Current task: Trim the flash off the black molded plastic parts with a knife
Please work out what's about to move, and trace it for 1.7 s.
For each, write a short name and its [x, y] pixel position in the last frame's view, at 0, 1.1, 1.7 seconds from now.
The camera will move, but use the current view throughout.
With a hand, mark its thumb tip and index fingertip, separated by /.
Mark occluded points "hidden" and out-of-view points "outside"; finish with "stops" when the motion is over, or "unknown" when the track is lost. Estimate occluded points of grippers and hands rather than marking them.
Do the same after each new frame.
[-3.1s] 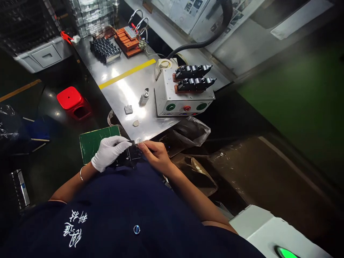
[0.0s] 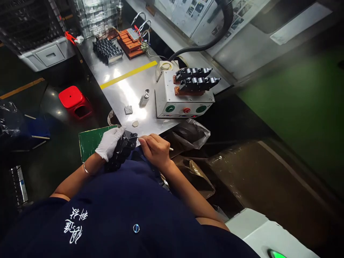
black molded plastic part: [122, 150] [128, 149] [129, 145]
slim trimming knife: [153, 143] [139, 147] [141, 144]
right hand: [140, 139]/[139, 141] [142, 152]/[149, 162] [134, 156]/[146, 156]

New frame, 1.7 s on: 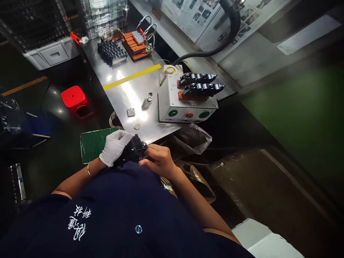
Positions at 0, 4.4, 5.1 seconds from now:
slim trimming knife: [144, 149] hidden outside
right hand: [137, 162]/[149, 162] outside outside

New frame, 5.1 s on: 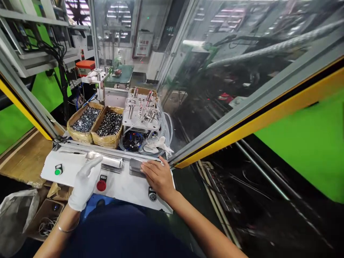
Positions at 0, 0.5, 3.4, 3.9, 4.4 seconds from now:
left hand: [98, 167]/[101, 160] [117, 165]/[119, 151] unknown
right hand: [143, 170]/[138, 168] [144, 167]/[136, 163] [94, 87]/[88, 83] [82, 113]/[79, 108] [89, 130]/[86, 129]

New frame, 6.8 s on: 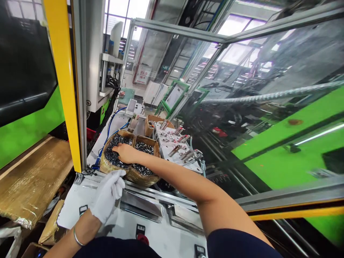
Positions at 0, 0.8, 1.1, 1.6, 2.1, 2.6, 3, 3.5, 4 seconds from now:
handful of flat metal washers: hidden [124, 161] [139, 168] [147, 177] [143, 178] stops
left hand: [120, 172]/[124, 174] [123, 152]/[127, 152] [135, 160]/[141, 160] [142, 163]/[151, 162] [141, 175]/[145, 165] stops
right hand: [118, 157]/[113, 152] [125, 161]/[123, 165] [143, 172]/[135, 167] [151, 172]/[145, 171] [191, 144]/[187, 148] [193, 148]/[187, 150] [195, 148]/[193, 150] [197, 151]/[193, 152] [204, 156]/[193, 154]

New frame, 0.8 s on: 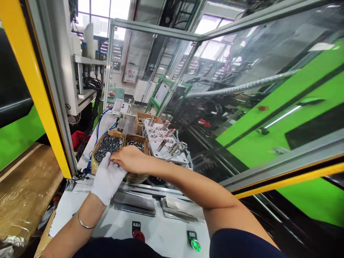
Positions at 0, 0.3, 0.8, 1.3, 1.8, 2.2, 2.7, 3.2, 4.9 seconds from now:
handful of flat metal washers: [114, 161] [129, 166] [137, 174] [134, 175] [132, 176] [132, 176] [132, 176] [132, 177] hidden
left hand: [112, 153]/[116, 152] [125, 158]/[130, 158] [131, 160]/[139, 158] [132, 172]/[136, 163] stops
right hand: [115, 160]/[114, 165] [133, 170]/[126, 166] [140, 168]/[135, 169] [175, 137]/[173, 141] [178, 141]/[173, 143] [179, 141]/[178, 142] [182, 143]/[179, 144] [188, 148]/[179, 146] [144, 144]/[140, 145]

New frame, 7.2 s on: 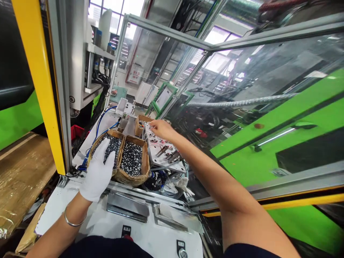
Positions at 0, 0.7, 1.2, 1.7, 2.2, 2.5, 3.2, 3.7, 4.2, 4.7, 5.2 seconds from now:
handful of small metal nuts: hidden [130, 155] [128, 152] [131, 161] [133, 164] [132, 163] [133, 165] [133, 164] [134, 162] [133, 163] [132, 162]
left hand: [116, 153]/[111, 139] [120, 153]/[117, 142] [123, 146]/[131, 148] [135, 155]/[136, 151] [135, 151]/[140, 153] [133, 148]/[139, 154] [139, 153]/[139, 151] [136, 146]/[140, 155] [138, 145]/[138, 156] [138, 152]/[139, 152] [133, 147]/[139, 154]
right hand: [148, 134]/[145, 133] [131, 163]/[129, 162] [129, 153]/[125, 152] unknown

